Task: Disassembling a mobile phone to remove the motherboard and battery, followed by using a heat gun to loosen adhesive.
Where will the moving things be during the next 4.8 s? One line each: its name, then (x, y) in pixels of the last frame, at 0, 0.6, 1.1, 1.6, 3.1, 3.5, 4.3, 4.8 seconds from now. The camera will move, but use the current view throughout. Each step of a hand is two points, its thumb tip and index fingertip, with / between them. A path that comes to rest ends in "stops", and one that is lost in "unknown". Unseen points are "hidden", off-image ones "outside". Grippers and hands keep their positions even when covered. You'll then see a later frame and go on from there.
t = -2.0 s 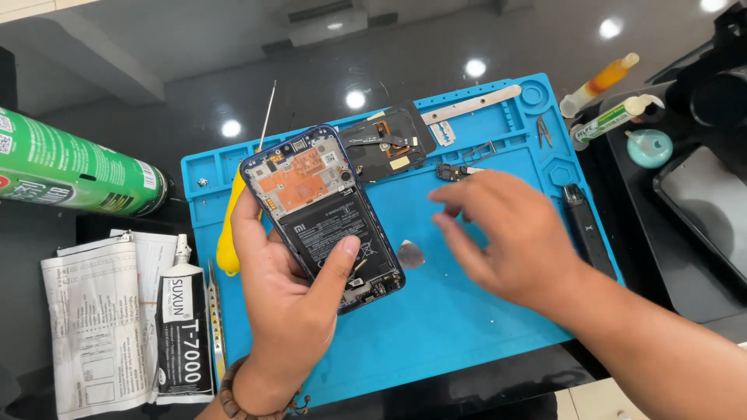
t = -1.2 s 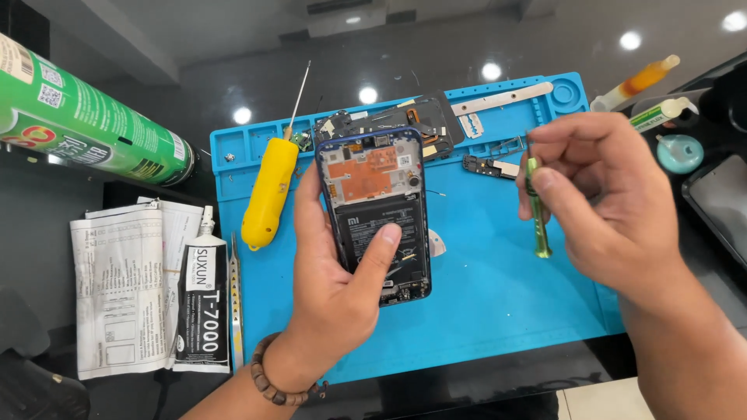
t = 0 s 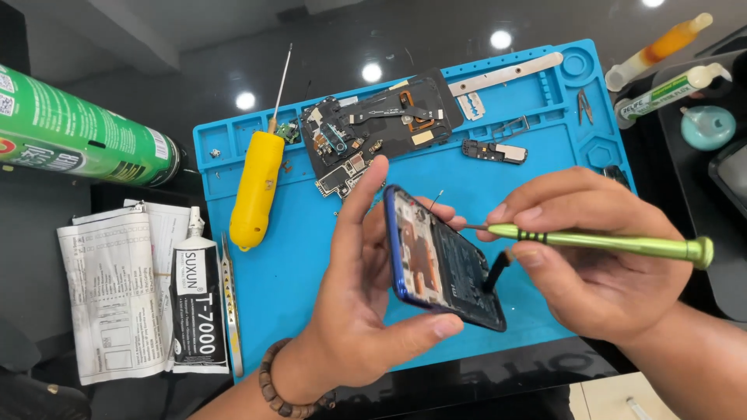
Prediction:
blue phone frame: (444, 262) (463, 261) (457, 250) (442, 254) (423, 246) (423, 246) (432, 249) (448, 295)
black phone battery: (463, 274) (478, 271) (466, 264) (445, 278) (439, 233) (441, 230) (447, 260) (461, 301)
green precision screwdriver: (589, 240) (542, 265) (517, 258) (497, 293) (418, 275) (426, 281) (469, 240) (467, 172)
left hand: (451, 321)/(390, 168) (476, 319)/(428, 208) (469, 305)/(422, 204) (428, 265)/(408, 217) (397, 238)/(398, 230) (397, 238)/(402, 221) (412, 240)/(415, 220) (431, 280)/(438, 260)
right hand: (519, 245)/(523, 221) (494, 261)/(483, 237) (472, 249)/(465, 236) (449, 274)/(439, 258) (418, 299)/(413, 282) (430, 297)/(416, 275) (447, 221)/(449, 215) (457, 177)/(444, 168)

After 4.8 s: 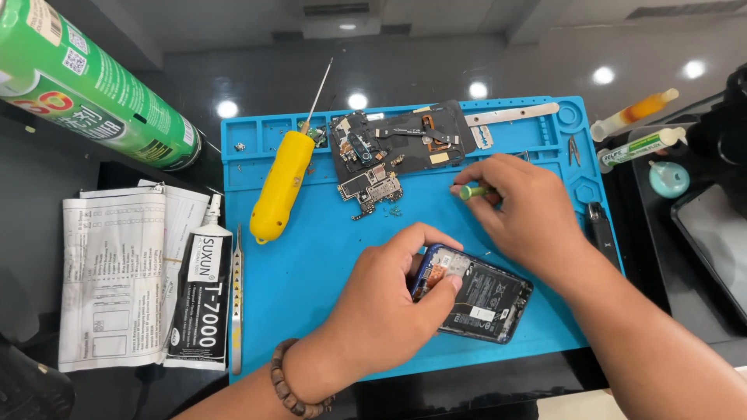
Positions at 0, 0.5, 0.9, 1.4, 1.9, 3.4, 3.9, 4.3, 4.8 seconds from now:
blue phone frame: (472, 293) (470, 274) (469, 258) (447, 259) (387, 204) (436, 231) (469, 237) (445, 231) (440, 228)
black phone battery: (483, 299) (484, 281) (483, 264) (460, 266) (398, 226) (444, 254) (481, 258) (451, 255) (445, 253)
green precision screwdriver: (479, 191) (511, 182) (497, 203) (539, 207) stops
triangular metal pry pick: hidden hidden hidden hidden (448, 243) (466, 240) (474, 235) (472, 240) (466, 240)
left hand: (458, 277)/(462, 262) (447, 257)/(452, 235) (411, 212)/(434, 212) (388, 202)/(424, 205) (356, 191)/(397, 166) (405, 245)/(431, 191) (465, 277)/(452, 202) (422, 254)/(431, 201) (407, 245)/(430, 198)
right hand: (471, 194)/(460, 186) (496, 197)/(498, 177) (481, 218)/(495, 201) (499, 239)/(474, 239) (467, 247)/(450, 228) (476, 246)/(481, 233) (476, 238)/(489, 235) (468, 247)/(479, 244) (470, 254)/(473, 257)

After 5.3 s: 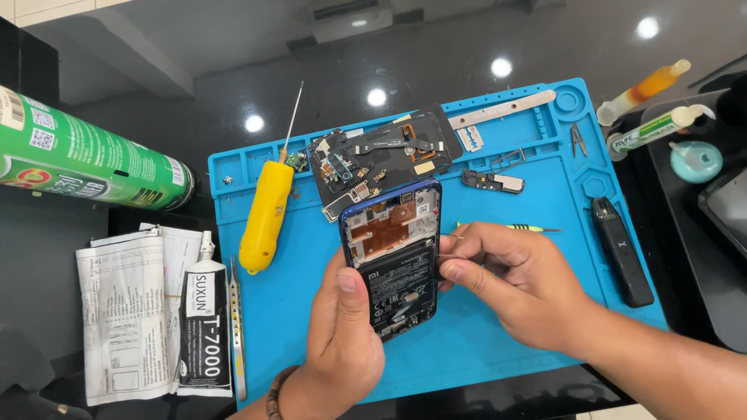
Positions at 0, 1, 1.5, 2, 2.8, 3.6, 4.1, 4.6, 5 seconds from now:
blue phone frame: (394, 257) (400, 263) (398, 263) (402, 261) (396, 251) (382, 253) (384, 254) (355, 245) (295, 229)
black phone battery: (399, 283) (402, 290) (400, 289) (403, 294) (407, 289) (412, 282) (422, 295) (515, 221) (450, 245)
triangular metal pry pick: (447, 257) (448, 273) (446, 279) (449, 277) hidden hidden hidden hidden hidden
left hand: (347, 273)/(387, 221) (347, 260)/(397, 228) (344, 251)/(397, 230) (355, 263)/(411, 237) (353, 260)/(405, 219) (349, 255)/(385, 206) (343, 268)/(392, 211) (306, 250)/(363, 196) (228, 244)/(321, 180)
right hand: (450, 268)/(453, 279) (453, 281)/(464, 280) (447, 286)/(456, 300) (447, 282)/(465, 291) (447, 267)/(444, 289) (440, 289)/(429, 282) (451, 303)/(445, 295) (543, 239)/(539, 215) (467, 265)/(486, 260)

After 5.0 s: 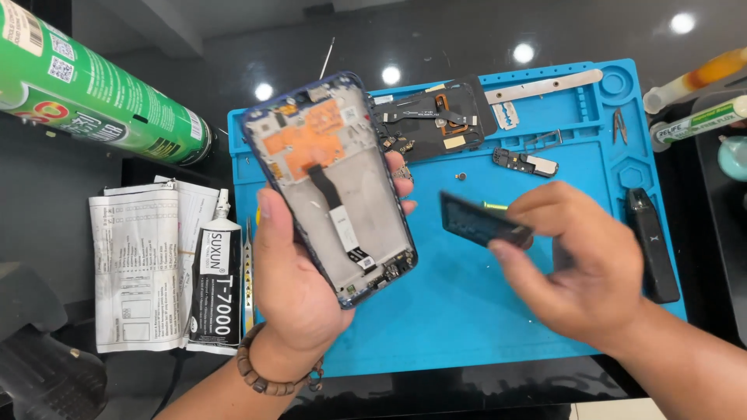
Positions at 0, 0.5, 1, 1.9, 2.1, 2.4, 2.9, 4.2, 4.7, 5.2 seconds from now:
blue phone frame: (330, 189) (303, 185) (331, 197) (421, 239) (438, 246) (443, 246) (444, 253) (448, 256) (446, 255) (443, 252)
black phone battery: (483, 223) (418, 288) (480, 293) stops
left hand: (263, 196)/(359, 140) (240, 202)/(337, 139) (268, 207)/(359, 148) (372, 220)/(434, 191) (393, 225)/(452, 203) (401, 228)/(455, 208) (406, 229)/(460, 212) (404, 230)/(460, 204) (401, 231)/(466, 206) (387, 226)/(456, 199)
right hand: (499, 245)/(521, 240) (425, 320)/(430, 301) (473, 238)/(463, 234) (498, 239)/(501, 197) (499, 239)/(505, 208) (494, 236)/(498, 223) (506, 236)/(503, 236) (507, 238)/(501, 236) (513, 234)/(508, 234) (538, 209)/(541, 184)

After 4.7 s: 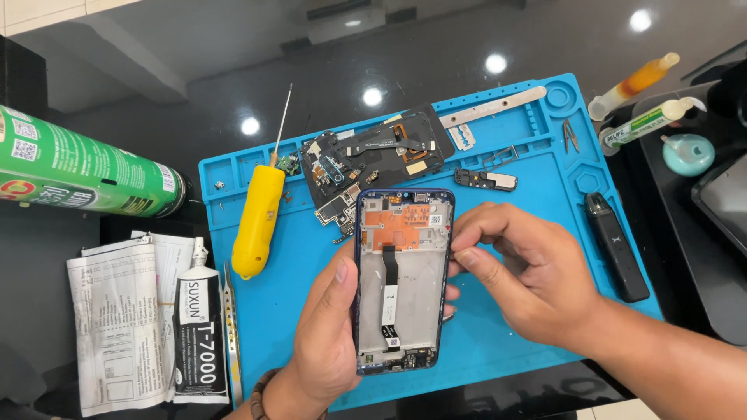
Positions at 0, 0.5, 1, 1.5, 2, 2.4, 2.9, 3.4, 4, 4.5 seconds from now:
blue phone frame: (402, 280) (398, 277) (373, 269) (384, 299) (385, 299) (388, 302) (406, 318) (405, 318) (398, 315) (407, 322)
triangular metal pry pick: hidden (463, 258) (461, 258) (463, 257) (462, 256) (470, 245) (454, 248) (445, 251) (441, 250) (438, 252)
left hand: (352, 263)/(420, 229) (338, 260)/(410, 223) (324, 256)/(363, 193) (327, 259)/(385, 194) (325, 261)/(393, 200) (335, 255)/(400, 203) (355, 261)/(431, 219) (357, 261)/(432, 219) (352, 260)/(429, 221) (371, 267)/(429, 226)
right hand: (467, 251)/(463, 251) (487, 225)/(487, 201) (468, 282)/(470, 263) (463, 266)/(471, 250) (473, 265)/(479, 244) (472, 252)/(478, 243) (482, 242)/(470, 252) (471, 255)/(459, 251) (469, 245)/(462, 249) (460, 252)/(465, 254)

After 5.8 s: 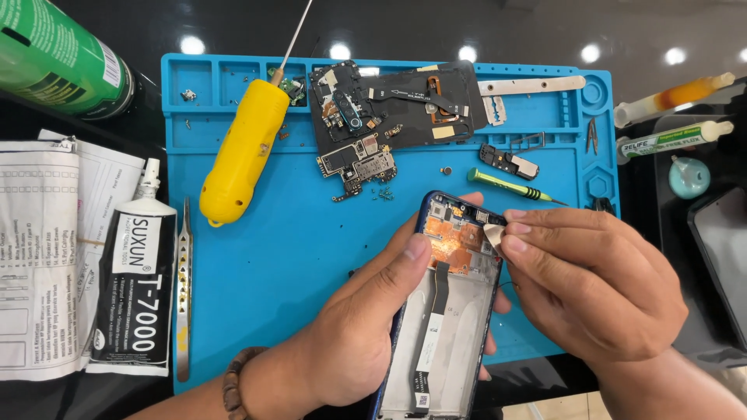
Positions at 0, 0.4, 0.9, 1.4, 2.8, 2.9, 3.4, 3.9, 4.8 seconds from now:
left hand: (420, 235)/(474, 206) (417, 234)/(471, 202) (413, 227)/(470, 200) (415, 229)/(471, 203) (430, 240)/(477, 222) (432, 242)/(474, 212) (430, 248)/(471, 219) (437, 247)/(480, 216) (435, 244)/(476, 227)
right hand: (508, 247)/(512, 244) (507, 242)/(512, 244) (508, 236)/(514, 236) (508, 239)/(514, 238) (499, 229)/(503, 212) (498, 228)/(504, 215) (497, 231)/(504, 222) (505, 231)/(510, 225) (518, 218)/(518, 212)

